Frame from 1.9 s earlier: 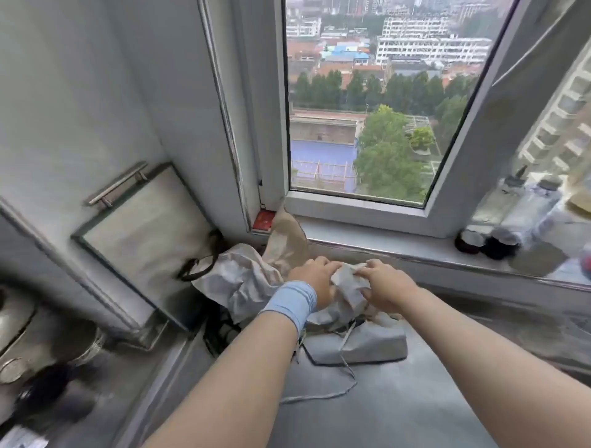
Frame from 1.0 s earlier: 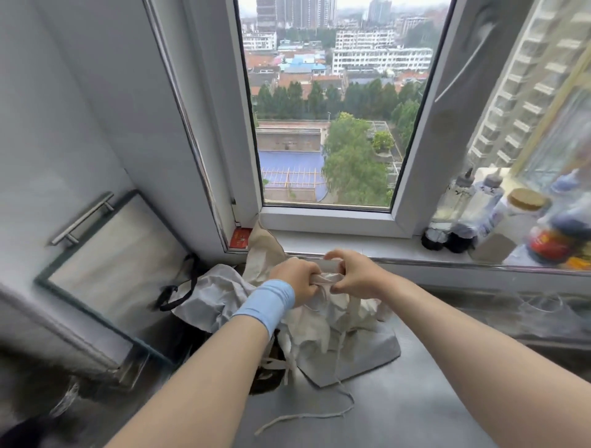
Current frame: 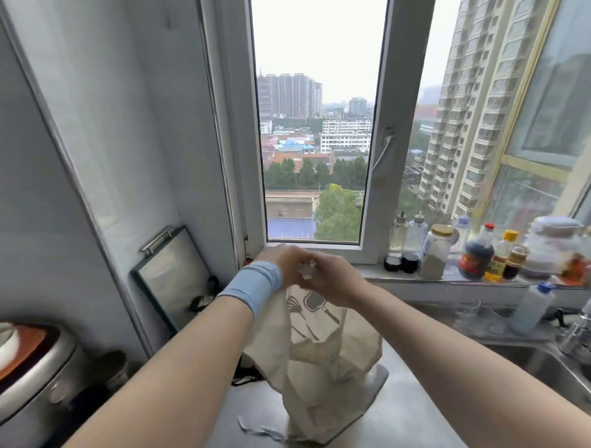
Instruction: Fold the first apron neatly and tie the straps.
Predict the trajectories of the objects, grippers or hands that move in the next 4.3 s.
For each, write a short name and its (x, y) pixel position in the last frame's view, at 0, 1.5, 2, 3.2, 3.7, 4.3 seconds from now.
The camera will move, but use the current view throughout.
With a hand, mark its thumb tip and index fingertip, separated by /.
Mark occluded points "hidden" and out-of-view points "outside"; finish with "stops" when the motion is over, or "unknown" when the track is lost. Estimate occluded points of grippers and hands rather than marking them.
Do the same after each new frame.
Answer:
beige apron with utensil print and light straps: (319, 356) (249, 423) (322, 395) (340, 383) (339, 389) (346, 401)
left hand: (304, 280)/(310, 269) (199, 217)/(214, 218) (276, 234)/(290, 241) (330, 367)/(322, 359) (324, 359)/(319, 341) (333, 383)/(320, 352)
right hand: (302, 281)/(297, 262) (316, 285)/(298, 277) (384, 251)/(364, 260) (358, 346)/(351, 336) (363, 359)/(368, 342) (385, 385)/(392, 356)

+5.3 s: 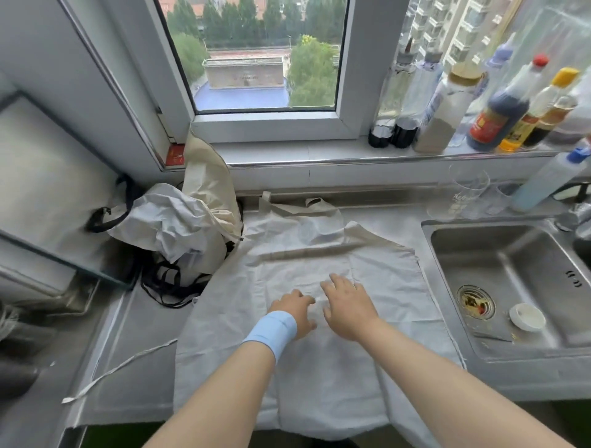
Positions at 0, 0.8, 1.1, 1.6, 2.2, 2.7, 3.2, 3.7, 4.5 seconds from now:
beige apron with utensil print and light straps: (319, 337) (310, 277) (314, 283) (319, 340) (314, 352) (330, 335) (329, 324) (321, 330) (322, 331)
left hand: (315, 320)/(313, 295) (282, 209)/(289, 190) (285, 215)/(285, 213) (302, 319)/(297, 316) (265, 284)/(268, 270) (316, 265)/(321, 248) (270, 259)/(279, 241) (244, 279)/(257, 262) (253, 265)/(247, 267)
right hand: (325, 304)/(324, 280) (306, 208)/(307, 210) (307, 205)/(312, 208) (334, 310)/(338, 315) (322, 319)/(321, 324) (365, 245)/(364, 236) (327, 249)/(314, 240) (285, 269)/(278, 251) (283, 274)/(280, 248)

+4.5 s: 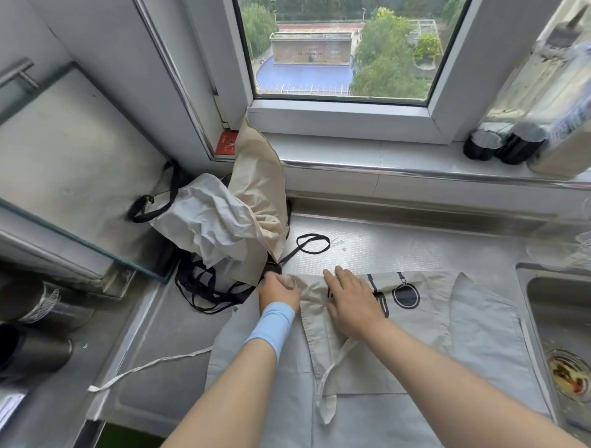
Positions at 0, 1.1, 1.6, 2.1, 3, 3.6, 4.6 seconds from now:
beige apron with utensil print and light straps: (365, 383) (350, 369) (369, 352) (377, 333) (375, 342) (380, 368) (413, 444)
left hand: (294, 284)/(287, 284) (306, 262)/(311, 263) (300, 260)/(312, 250) (353, 274)/(357, 247) (272, 323)/(270, 307) (244, 383)/(229, 374) outside/(344, 382)
right hand: (327, 299)/(327, 267) (395, 265)/(393, 268) (432, 254)/(417, 245) (394, 263)/(394, 242) (340, 322)/(340, 307) (334, 424)/(330, 376) (333, 374)/(324, 382)

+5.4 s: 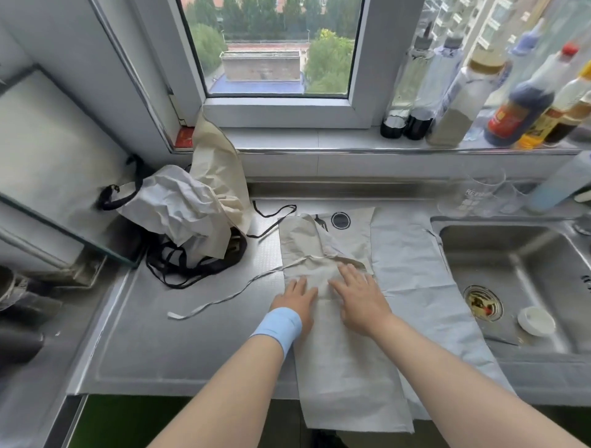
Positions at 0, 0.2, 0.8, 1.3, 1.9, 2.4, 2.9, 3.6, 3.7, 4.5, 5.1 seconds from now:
beige apron with utensil print and light straps: (365, 319) (349, 305) (326, 279) (330, 271) (332, 274) (338, 280) (340, 266) (332, 270) (332, 272) (338, 290) (344, 295)
left hand: (305, 316)/(315, 287) (300, 298)/(305, 290) (284, 218)/(293, 213) (289, 214)/(290, 215) (297, 247)/(298, 226) (294, 255)/(300, 254) (303, 192)/(311, 182) (302, 235)/(294, 215) (309, 245)/(298, 235) (340, 325)/(339, 313) (347, 387)/(346, 343)
right hand: (346, 305)/(332, 278) (335, 279)/(336, 269) (302, 210)/(311, 219) (308, 211)/(309, 211) (321, 237)/(318, 241) (356, 253)/(349, 246) (363, 209)/(363, 216) (329, 240)/(330, 219) (329, 239)/(332, 218) (375, 318)/(373, 292) (376, 377)/(381, 382)

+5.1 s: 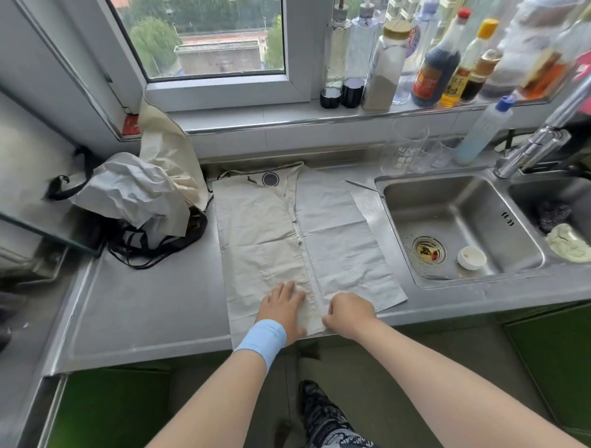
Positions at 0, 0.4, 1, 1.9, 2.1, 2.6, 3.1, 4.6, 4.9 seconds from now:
beige apron with utensil print and light straps: (295, 249) (298, 248) (288, 249) (256, 265) (274, 267) (294, 257) (297, 247) (289, 253) (280, 251)
left hand: (305, 326)/(303, 292) (322, 296)/(324, 274) (318, 237)/(314, 242) (228, 304)/(229, 311) (248, 289)/(243, 287) (279, 255)/(282, 243) (269, 210)/(273, 207) (272, 251)/(266, 221) (256, 238)/(261, 218)
right hand: (328, 312)/(333, 317) (363, 288)/(377, 264) (330, 254)/(337, 255) (275, 290)/(270, 263) (296, 272)/(288, 253) (299, 237)/(296, 219) (298, 195)/(294, 187) (293, 236)/(285, 212) (289, 239)/(279, 221)

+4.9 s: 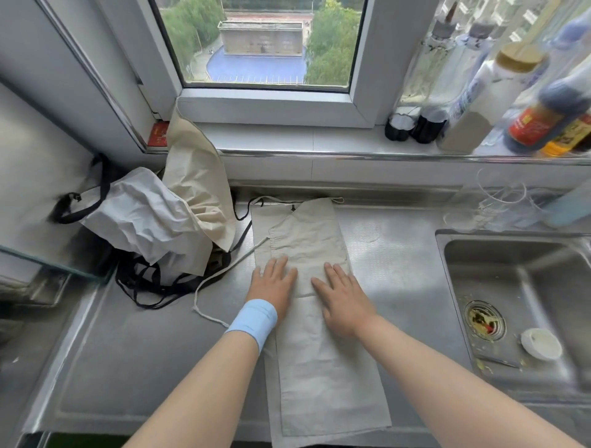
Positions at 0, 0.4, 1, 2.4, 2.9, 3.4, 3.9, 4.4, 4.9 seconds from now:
beige apron with utensil print and light straps: (312, 314) (310, 315) (311, 325) (314, 298) (308, 287) (308, 289) (317, 309) (317, 296) (314, 293)
left hand: (286, 294)/(294, 267) (275, 364)/(278, 337) outside/(313, 391) (303, 308)/(308, 287) (301, 312)/(296, 281) (306, 355)/(303, 322) (288, 326)/(277, 332) (290, 283)/(282, 288) (322, 302)/(314, 279)
right hand: (325, 302)/(315, 274) (339, 344)/(329, 313) outside/(318, 386) (347, 263)/(340, 262) (316, 319)/(310, 289) (346, 356)/(317, 311) (353, 312)/(370, 316) (344, 267)/(355, 267) (335, 270)/(332, 250)

